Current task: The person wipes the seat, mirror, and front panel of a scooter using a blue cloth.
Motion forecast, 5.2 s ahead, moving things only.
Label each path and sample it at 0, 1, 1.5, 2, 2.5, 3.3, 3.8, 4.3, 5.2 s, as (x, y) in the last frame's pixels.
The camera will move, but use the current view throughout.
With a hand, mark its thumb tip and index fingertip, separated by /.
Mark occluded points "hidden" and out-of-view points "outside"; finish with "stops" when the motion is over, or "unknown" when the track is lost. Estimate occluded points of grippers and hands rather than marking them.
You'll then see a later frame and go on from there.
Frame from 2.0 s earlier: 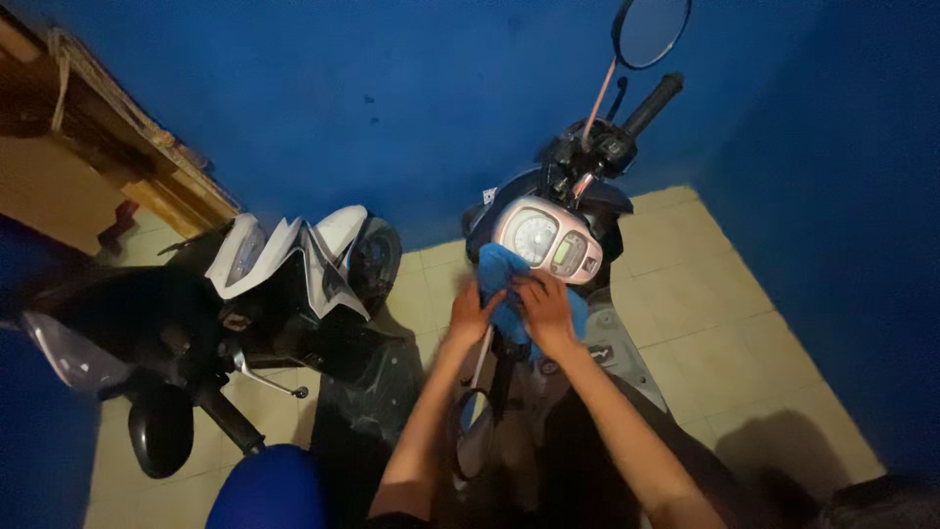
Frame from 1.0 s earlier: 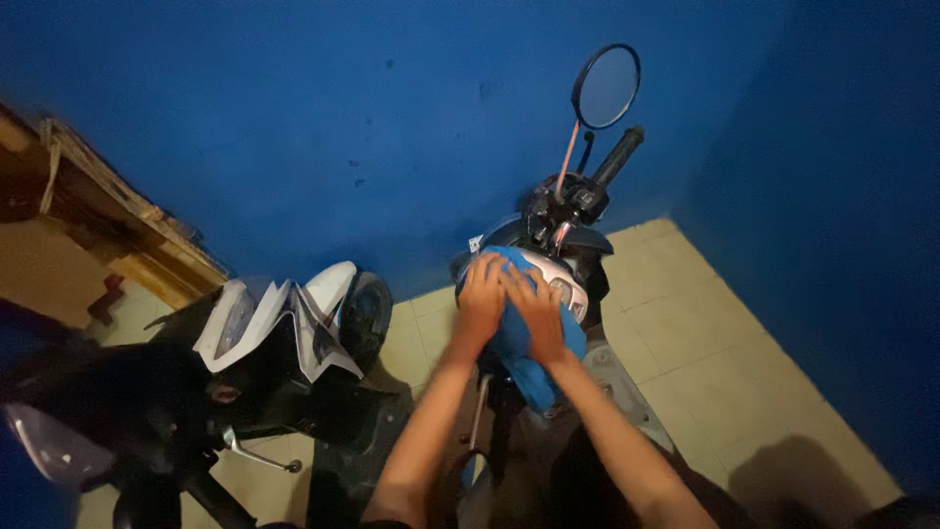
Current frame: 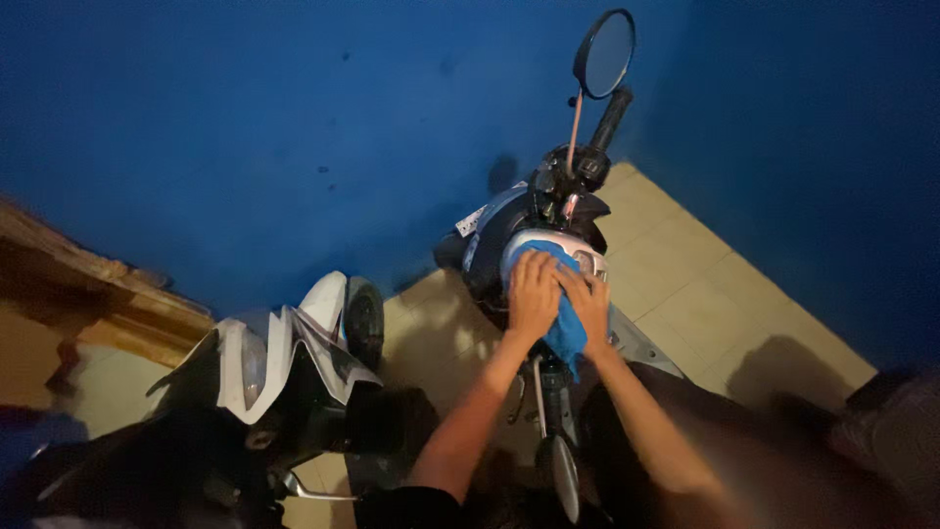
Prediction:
blue cloth: (558, 297) (553, 281) (549, 276) (553, 272) (554, 271) (555, 274) (559, 275) (575, 279) (574, 255)
left hand: (551, 277)/(549, 256) (528, 261)/(527, 246) (510, 224)/(510, 212) (524, 274)/(516, 254) (515, 221)/(509, 213) (508, 245)/(504, 240) (523, 256)/(515, 247) (538, 270)/(533, 248) (514, 267)/(494, 243)
right hand: (556, 297)/(552, 269) (541, 284)/(531, 253) (523, 239)/(516, 217) (522, 323)/(522, 268) (514, 258)/(515, 213) (513, 292)/(509, 240) (528, 323)/(534, 254) (582, 314)/(588, 280) (554, 266)/(561, 221)

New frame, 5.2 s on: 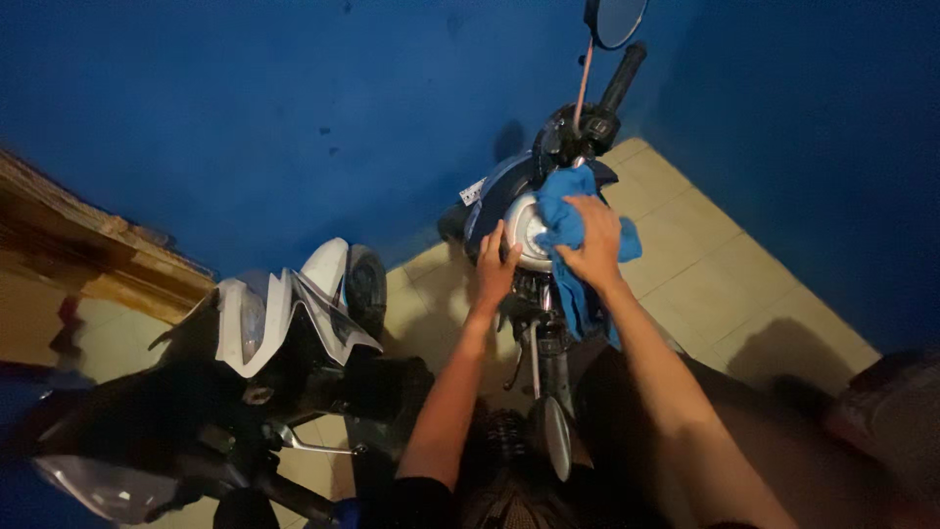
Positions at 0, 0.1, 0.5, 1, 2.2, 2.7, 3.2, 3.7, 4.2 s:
blue cloth: (579, 235) (585, 227) (599, 239) (569, 238) (553, 251) (589, 265) (572, 245) (546, 224) (563, 234)
left hand: (517, 245)/(499, 220) (519, 246)/(500, 221) (527, 248)/(506, 221) (522, 256)/(501, 229) (507, 248)/(511, 224) (510, 232)/(520, 219) (518, 210)/(529, 195) (517, 185)/(522, 175) (528, 202)/(536, 193)
right hand: (557, 246)/(567, 200) (578, 229)/(601, 198) (586, 246)/(621, 221) (547, 239)/(557, 195) (516, 281)/(526, 240) (577, 271)/(603, 240) (556, 248)/(567, 208) (520, 212)/(544, 157) (536, 237)/(547, 189)

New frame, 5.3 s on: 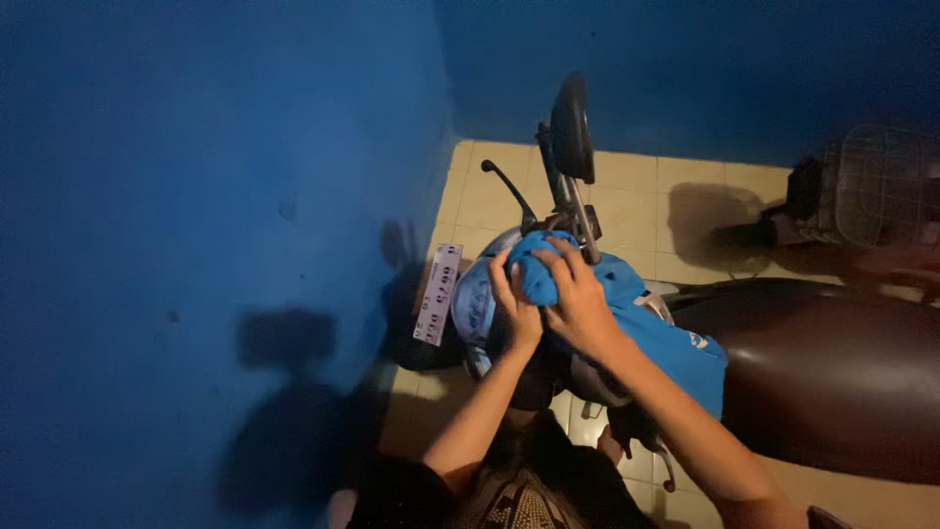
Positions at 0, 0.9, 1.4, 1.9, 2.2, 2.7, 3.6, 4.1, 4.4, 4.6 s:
blue cloth: (602, 306) (642, 267) (616, 219) (625, 215) (617, 209) (628, 219) (536, 317) (459, 287) (451, 296) (486, 301)
left hand: (515, 267)/(513, 251) (521, 251)/(517, 238) (524, 249)/(522, 238) (514, 247)/(513, 238) (509, 246)/(509, 241) (514, 250)/(513, 245) (428, 288)/(435, 272) (397, 298)/(385, 268) (422, 282)/(388, 242) (465, 282)/(449, 257)
right hand: (544, 295)/(538, 250) (647, 248)/(606, 215) (608, 224)/(561, 215) (654, 215)/(585, 205) (638, 219)/(594, 193) (633, 249)/(582, 211) (497, 341)/(475, 312) (381, 250)/(383, 231) (445, 268)/(452, 222) (496, 273)/(491, 232)

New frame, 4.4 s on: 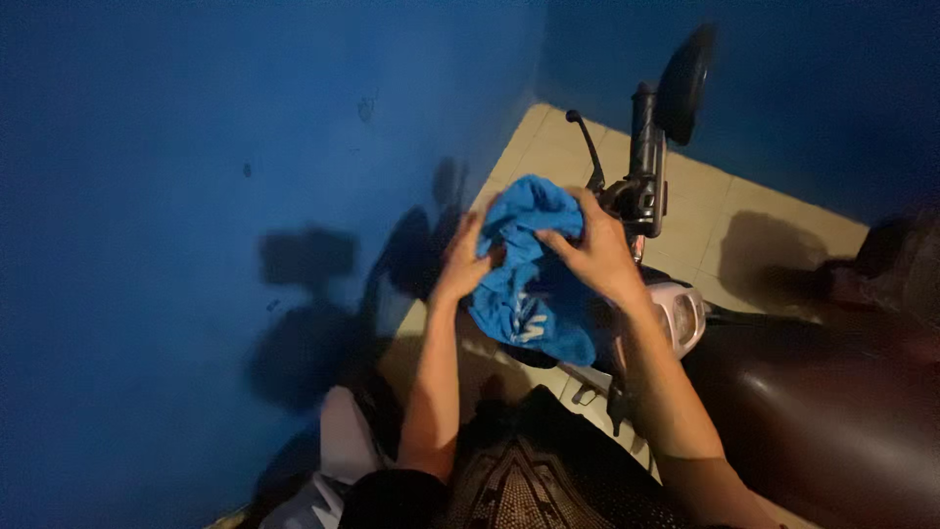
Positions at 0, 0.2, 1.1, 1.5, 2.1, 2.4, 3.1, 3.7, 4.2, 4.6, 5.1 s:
blue cloth: (529, 267) (549, 289) (534, 276) (543, 295) (537, 274) (543, 303) (523, 278) (528, 291) (524, 267) (530, 316) (520, 291)
left hand: (501, 248)/(482, 200) (534, 264)/(527, 236) (577, 253)/(577, 228) (579, 310)/(576, 274) (584, 268)/(576, 239) (574, 326)/(566, 294) (570, 264)/(562, 233) (550, 288)/(533, 265) (556, 266)/(548, 241) (564, 349)/(540, 317) (532, 295)/(508, 277)
right hand: (539, 235)/(559, 194) (588, 256)/(595, 215) (597, 288)/(592, 270) (578, 281)/(570, 261) (585, 272)/(581, 259) (585, 254)/(573, 240) (576, 244)/(570, 225) (572, 250)/(568, 236) stops

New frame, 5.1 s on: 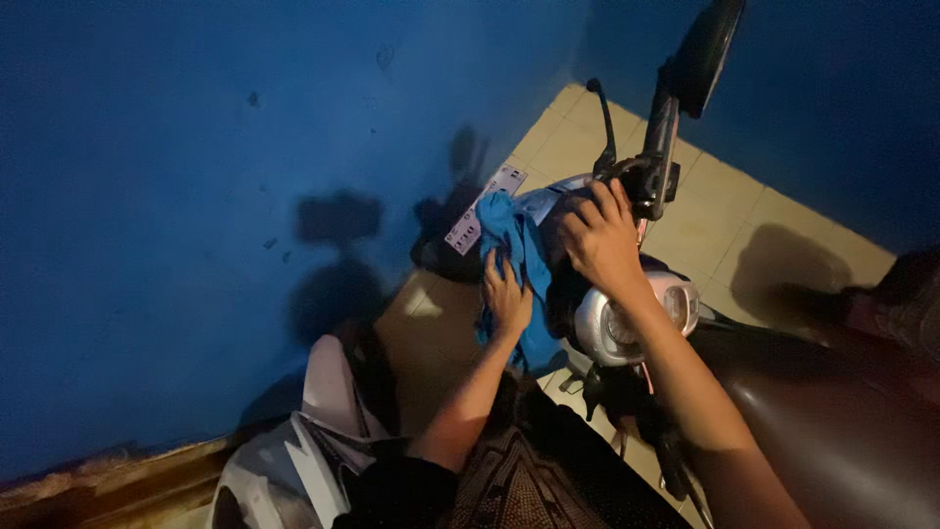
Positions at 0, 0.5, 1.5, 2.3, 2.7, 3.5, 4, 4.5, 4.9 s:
blue cloth: (514, 272) (508, 294) (510, 271) (514, 249) (515, 288) (558, 276) (559, 297) (563, 312) (571, 314)
left hand: (526, 277)/(503, 257) (525, 320)/(510, 303) (533, 314)/(527, 276) (541, 273)/(531, 242) (527, 287)/(507, 267) (590, 271)/(547, 191) (608, 299)/(609, 235) (599, 297)/(595, 252) (618, 289)/(606, 255)
right hand: (566, 230)/(565, 220) (565, 233)/(562, 220) (560, 224)/(561, 209) (562, 222)/(562, 211) (565, 220)/(566, 207) (598, 269)/(614, 216) (651, 256)/(659, 238) (607, 292)/(640, 264) (621, 286)/(646, 265)

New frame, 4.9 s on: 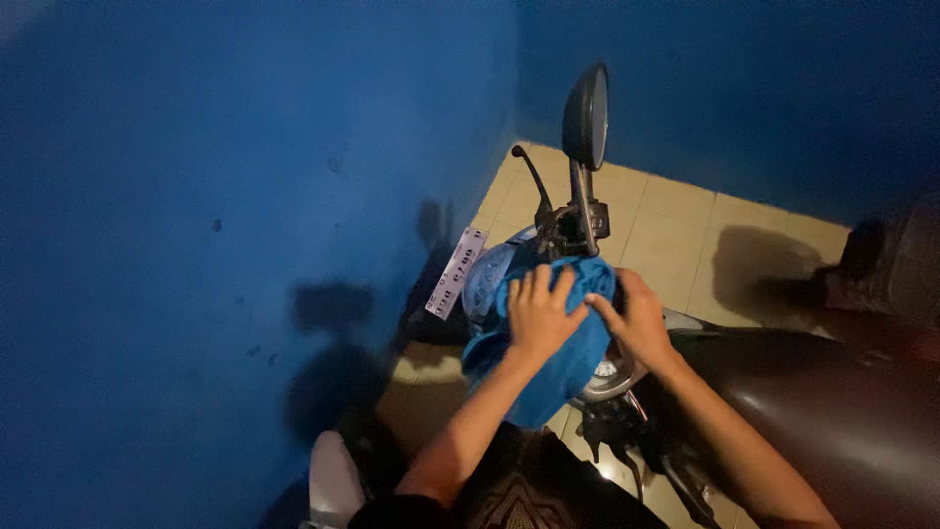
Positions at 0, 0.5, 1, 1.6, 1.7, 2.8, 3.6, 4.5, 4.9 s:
blue cloth: (546, 332) (531, 319) (540, 310) (535, 325) (537, 322) (607, 348) (641, 367) (621, 358) (617, 355)
left hand: (585, 301)/(567, 270) (555, 295)/(534, 263) (595, 288)/(584, 255) (561, 302)/(541, 270) (557, 300)/(533, 269) (650, 348)/(648, 304) (692, 371)/(692, 332) (662, 342)/(657, 309) (659, 347)/(654, 310)
right hand: (588, 297)/(607, 273) (560, 286)/(580, 259) (600, 279)/(608, 254) (568, 292)/(586, 265) (566, 291)/(582, 262) (660, 334)/(675, 297) (697, 352)/(707, 319) (669, 327)/(678, 294) (666, 328)/(671, 296)

